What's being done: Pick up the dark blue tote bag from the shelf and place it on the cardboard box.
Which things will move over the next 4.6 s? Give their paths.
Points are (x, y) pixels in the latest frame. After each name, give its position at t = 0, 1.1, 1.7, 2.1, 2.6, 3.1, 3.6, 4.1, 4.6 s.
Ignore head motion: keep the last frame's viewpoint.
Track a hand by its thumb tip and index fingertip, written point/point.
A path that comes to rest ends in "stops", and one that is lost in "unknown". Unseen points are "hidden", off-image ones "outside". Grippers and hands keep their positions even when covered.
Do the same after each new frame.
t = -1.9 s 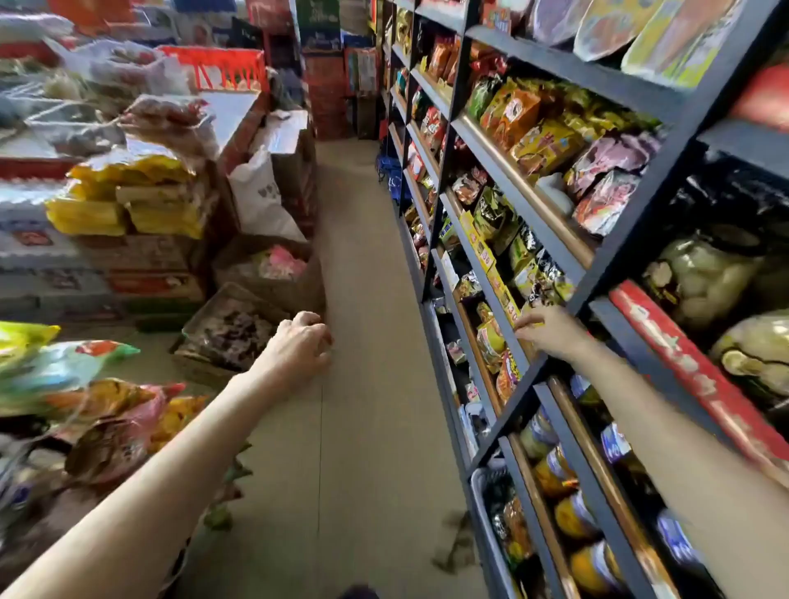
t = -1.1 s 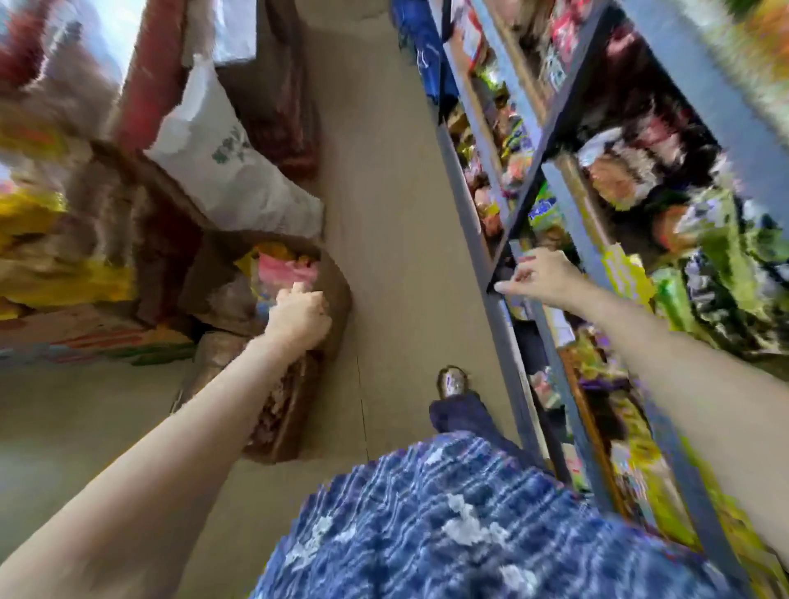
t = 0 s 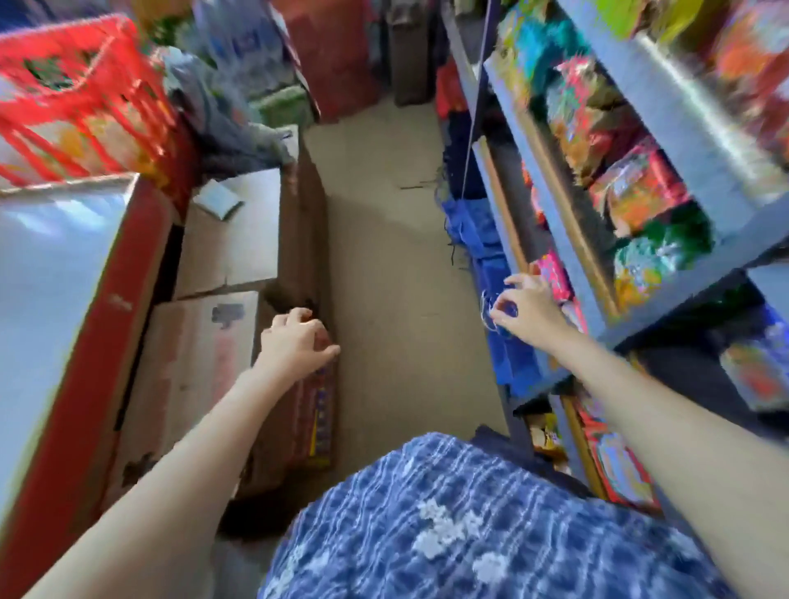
dark blue Milk Deluxe bag with yellow cords: hidden (456, 111) (456, 111) (456, 111) (456, 111) (456, 111) (447, 96) (442, 103) (435, 106)
left hand: (336, 348)/(322, 338) (376, 6)/(377, 11) (411, 44)/(414, 49) (414, 103)/(420, 103) (429, 125)/(438, 124) (436, 116)/(447, 110) (450, 101)/(458, 95) (444, 118)/(447, 121) (433, 133)/(443, 130)
right hand: (491, 313)/(497, 313) (424, 36)/(424, 40) (406, 83)/(403, 95) (412, 130)/(420, 142) (449, 153)/(452, 155) (454, 144)/(466, 141) (460, 115)/(466, 116) (444, 159)/(460, 153) (457, 149)/(466, 150)

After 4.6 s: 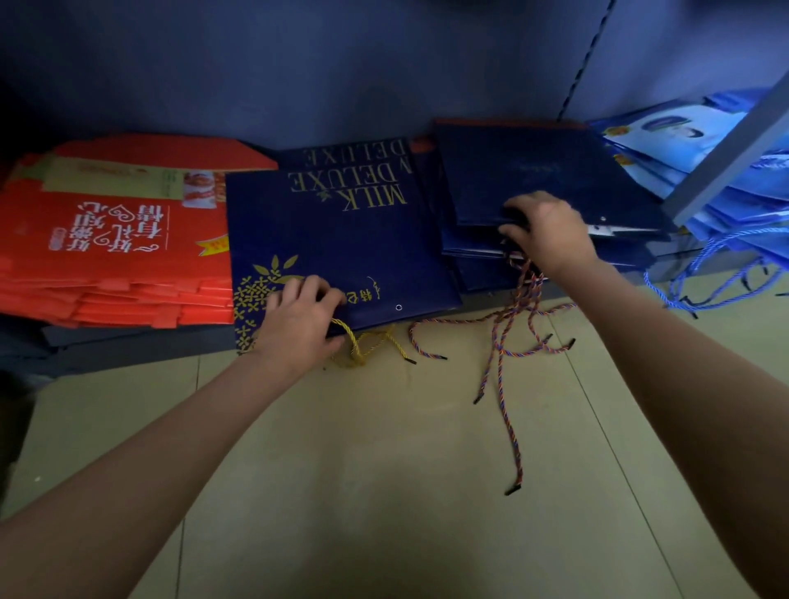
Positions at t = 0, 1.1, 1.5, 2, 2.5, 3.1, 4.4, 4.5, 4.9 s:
dark blue Milk Deluxe bag with yellow cords: (335, 247) (211, 260) (211, 260) hidden hidden hidden hidden hidden hidden
dark blue tote bag with striped cords: (542, 177) (343, 237) (349, 243) (305, 232) (210, 221) (210, 221) (210, 221) (210, 221) hidden
dark blue tote bag with striped cords: hidden (541, 209) (541, 209) (529, 208) (509, 167) (371, 223) (323, 211) (323, 211) hidden
dark blue tote bag with white base: hidden hidden hidden hidden hidden (524, 210) (538, 178) (531, 172) (300, 238)
left hand: (347, 330)/(345, 289) (207, 285)/(210, 281) (315, 304)/(273, 274) (341, 329)/(347, 257) (345, 316)/(350, 258) (184, 275)/(169, 264) (224, 247)/(218, 271) (249, 260)/(224, 277) (263, 249)/(257, 272)
right hand: (503, 225)/(510, 198) (332, 333)/(321, 287) (435, 312)/(465, 246) (496, 305)/(502, 249) (546, 176)/(545, 163) (342, 264)/(346, 234) (526, 223)/(537, 215) (535, 215)/(531, 204) (365, 288)/(376, 303)

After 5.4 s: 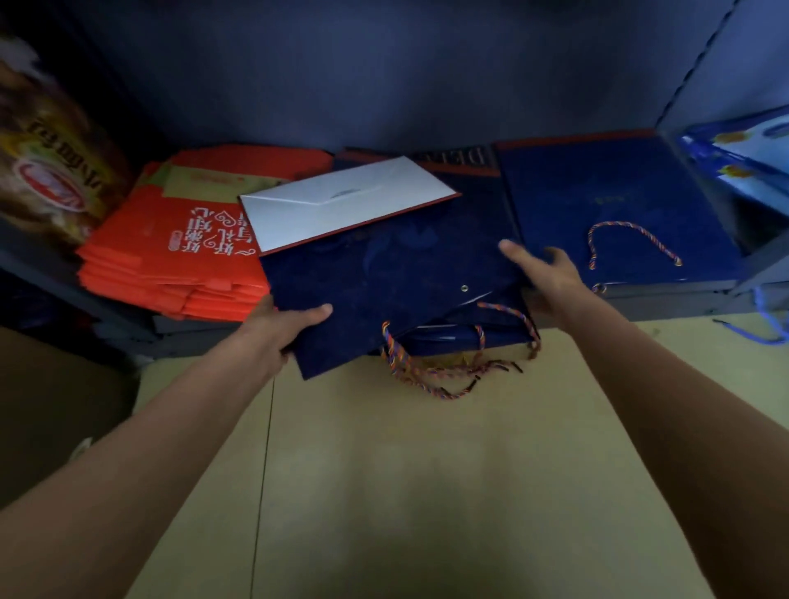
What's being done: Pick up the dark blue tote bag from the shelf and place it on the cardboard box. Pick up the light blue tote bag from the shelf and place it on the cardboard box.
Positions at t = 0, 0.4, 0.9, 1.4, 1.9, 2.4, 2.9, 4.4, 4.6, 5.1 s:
dark blue tote bag with white base: (382, 262) (427, 309) hidden hidden hidden hidden hidden hidden hidden hidden
light blue tote bags with portrait print: (755, 138) (755, 138) hidden hidden hidden hidden hidden outside outside outside
left hand: (330, 310)/(310, 289) (315, 370)/(303, 330) unknown
right hand: (497, 240)/(529, 250) (565, 360)/(576, 332) unknown

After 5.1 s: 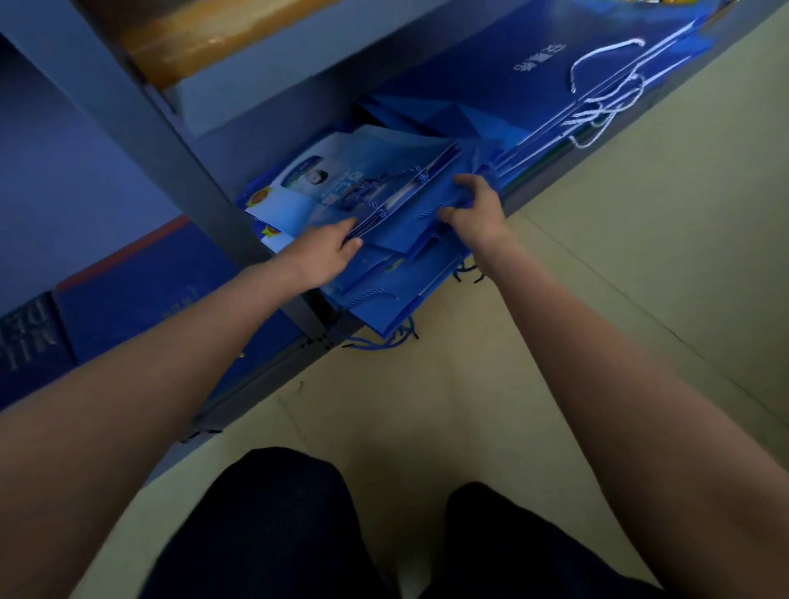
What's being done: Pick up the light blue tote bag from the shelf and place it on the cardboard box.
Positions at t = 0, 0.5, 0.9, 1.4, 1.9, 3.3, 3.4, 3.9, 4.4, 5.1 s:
bunch of light blue tote bags: (388, 266) (388, 266) (388, 266) (388, 266) (385, 245) (419, 302) (421, 301) (416, 286) stops
light blue tote bags with portrait print: (351, 183) (340, 161) (330, 157) (335, 174) (339, 151) (342, 221) (343, 214) (339, 215) (321, 197) (327, 199)
left hand: (357, 233)/(352, 211) (319, 180)/(306, 176) (321, 183)/(308, 183) (393, 209)/(346, 206) (305, 178)/(302, 145) (420, 302)/(375, 264) (412, 299)/(374, 259) (375, 293)/(352, 275) (308, 253)/(337, 223) (318, 247)/(344, 218)
right hand: (440, 207)/(454, 176) (448, 203)/(455, 173) (425, 223)/(423, 210) (417, 145)/(428, 130) (443, 275)/(447, 244) (424, 246)/(467, 200) (422, 243)/(462, 191) (421, 241)/(427, 187) (422, 238)/(415, 212) (457, 202)/(460, 201)

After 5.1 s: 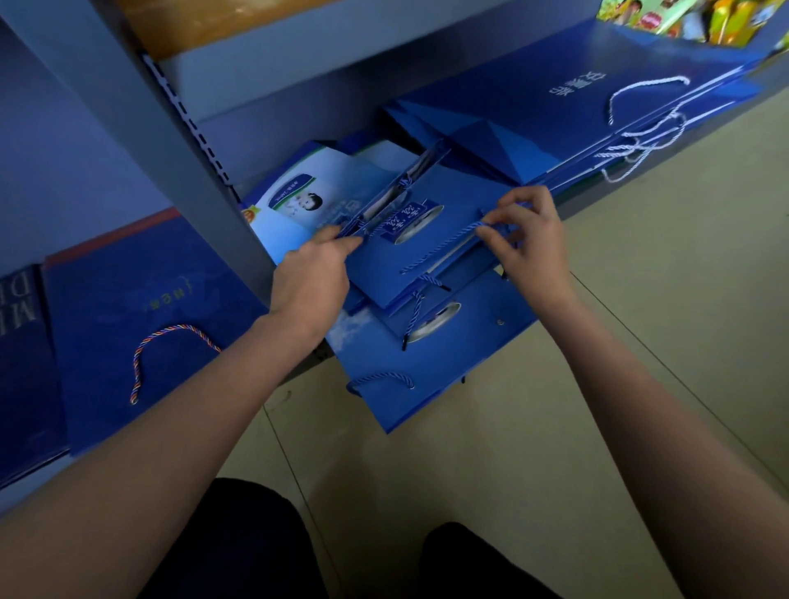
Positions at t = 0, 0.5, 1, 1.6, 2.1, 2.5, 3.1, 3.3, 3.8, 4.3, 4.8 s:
bunch of light blue tote bags: (425, 315) (425, 315) (425, 315) (411, 300) (432, 316) (428, 306) (424, 300) (423, 297) (491, 303) (509, 289) (655, 248)
light blue tote bags with portrait print: (339, 204) (344, 190) (333, 173) (321, 184) (333, 200) (331, 199) (321, 192) (317, 191) (309, 181) (313, 189) (339, 226)
left hand: (323, 254)/(355, 226) (357, 222)/(371, 192) (353, 230)/(387, 194) (346, 238)/(356, 171) (379, 305)/(373, 207) (375, 297)/(377, 216) (338, 259)/(358, 183) (338, 260)/(359, 189) (349, 255)/(357, 184) (341, 246)/(347, 178) (385, 307)/(392, 257)
right hand: (478, 224)/(482, 223) (483, 191)/(482, 169) (433, 195)/(423, 144) (434, 239)/(424, 231) (490, 251)/(527, 241) (455, 245)/(505, 241) (430, 240)/(472, 231) (432, 238)/(472, 218) (527, 242)/(564, 218) (531, 213)/(555, 171) (736, 248)/(767, 225)

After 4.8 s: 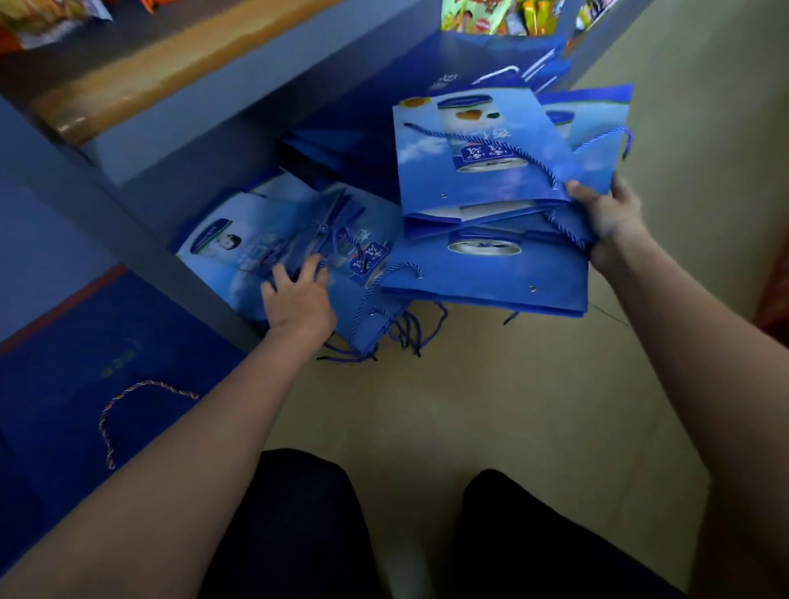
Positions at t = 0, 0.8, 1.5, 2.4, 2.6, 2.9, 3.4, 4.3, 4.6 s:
bunch of light blue tote bags: (499, 198) (616, 226) (528, 306) (510, 246) (482, 239) (456, 224) (526, 287) (440, 271) (440, 271)
light blue tote bag with white base: hidden hidden hidden hidden hidden (362, 254) (362, 254) (315, 252) (370, 150)
light blue tote bags with portrait print: (265, 247) (274, 255) (274, 255) (269, 250) (262, 250) (252, 229) (273, 253) (234, 227) (223, 209)
left hand: (326, 306)/(321, 263) (392, 265)/(381, 250) (553, 366)/(551, 330) (326, 281)/(303, 242) (323, 288)/(303, 257) (272, 261)/(298, 208) (314, 273)/(350, 239) (268, 266)/(278, 204) (261, 250)/(274, 186)
right hand: (561, 184)/(578, 163) (654, 235)/(680, 203) (558, 293)/(567, 280) (504, 251)/(549, 221) (472, 241)/(518, 203) (447, 255)/(492, 212) (526, 307)/(583, 295) (345, 232)/(363, 220) (446, 101)/(441, 74)

